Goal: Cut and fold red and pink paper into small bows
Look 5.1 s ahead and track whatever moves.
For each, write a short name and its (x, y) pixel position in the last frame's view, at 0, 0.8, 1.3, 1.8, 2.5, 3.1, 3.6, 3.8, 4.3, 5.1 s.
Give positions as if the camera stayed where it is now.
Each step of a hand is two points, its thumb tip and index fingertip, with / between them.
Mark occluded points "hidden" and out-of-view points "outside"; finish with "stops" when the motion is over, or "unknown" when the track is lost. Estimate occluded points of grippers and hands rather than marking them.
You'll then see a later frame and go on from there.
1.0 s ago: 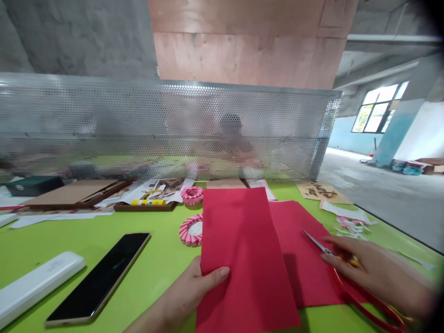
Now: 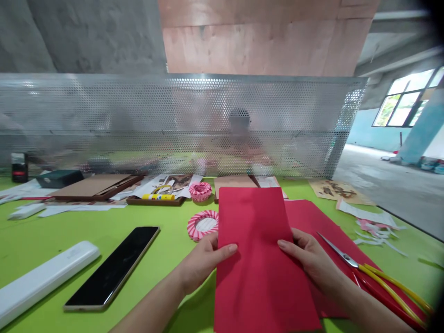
red paper sheet: (259, 257) (272, 291) (276, 284) (261, 249) (271, 256) (247, 261) (250, 263) (249, 265) (264, 276) (275, 285)
left hand: (239, 245)/(246, 237) (237, 253)/(243, 249) (235, 249)/(238, 248) (229, 236)/(232, 232) (233, 244)/(236, 223) (240, 246)/(245, 234) (248, 256)/(251, 239) (247, 257)/(252, 242) (248, 259)/(250, 263) (236, 237)/(239, 247)
right hand: (279, 243)/(270, 237) (300, 257)/(294, 255) (293, 241)/(286, 240) unknown

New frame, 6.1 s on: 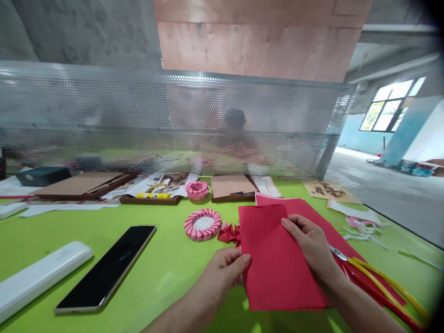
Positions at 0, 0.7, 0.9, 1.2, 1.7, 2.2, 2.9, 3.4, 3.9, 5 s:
red paper sheet: (276, 259) (262, 261) (259, 262) (266, 291) (260, 313) (289, 303) (266, 306) (252, 230) (254, 248) (255, 213)
left hand: (254, 256)/(258, 270) (243, 243)/(247, 248) (240, 241)/(241, 246) (249, 271)/(243, 268) (256, 305)/(240, 313) (239, 266)/(231, 285) (255, 260)/(237, 277) (231, 218)/(235, 227) (242, 239)/(248, 247) (241, 252)/(248, 234)
right hand: (284, 221)/(282, 228) (278, 226)/(275, 230) (276, 227)/(277, 233) (277, 238)/(271, 223) (266, 296)/(271, 305) (284, 264)/(299, 273) (290, 248)/(301, 262) (269, 229)/(258, 228) (264, 241)/(257, 240) (278, 210)/(277, 208)

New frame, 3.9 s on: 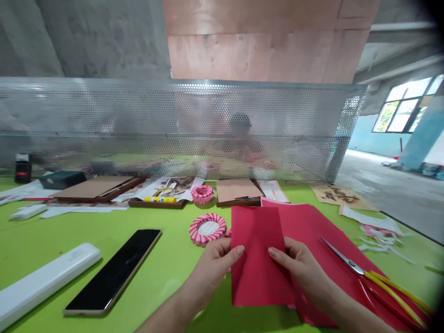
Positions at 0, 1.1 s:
red paper sheet: (259, 256) (260, 219)
left hand: (247, 246)/(253, 255) (246, 260)/(253, 241)
right hand: (270, 249)/(263, 248) (285, 216)/(284, 214)

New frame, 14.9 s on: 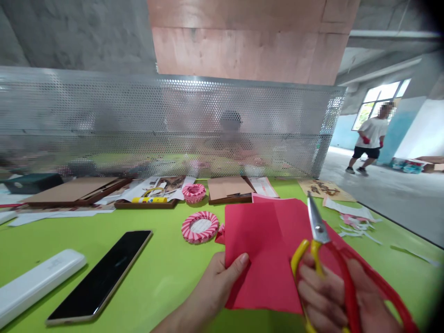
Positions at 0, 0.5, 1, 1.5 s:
red paper sheet: (258, 257) (248, 246) (247, 245) (253, 253)
scissors with red and yellow handles: (332, 273) (348, 254) (351, 260) (342, 258)
left hand: (251, 253)/(261, 265) (243, 245)/(247, 255) (242, 244)/(246, 252) (239, 245)/(241, 244)
right hand: (347, 258)/(313, 267) (336, 252)/(341, 254) (331, 249)/(349, 257) (260, 246)/(253, 239)

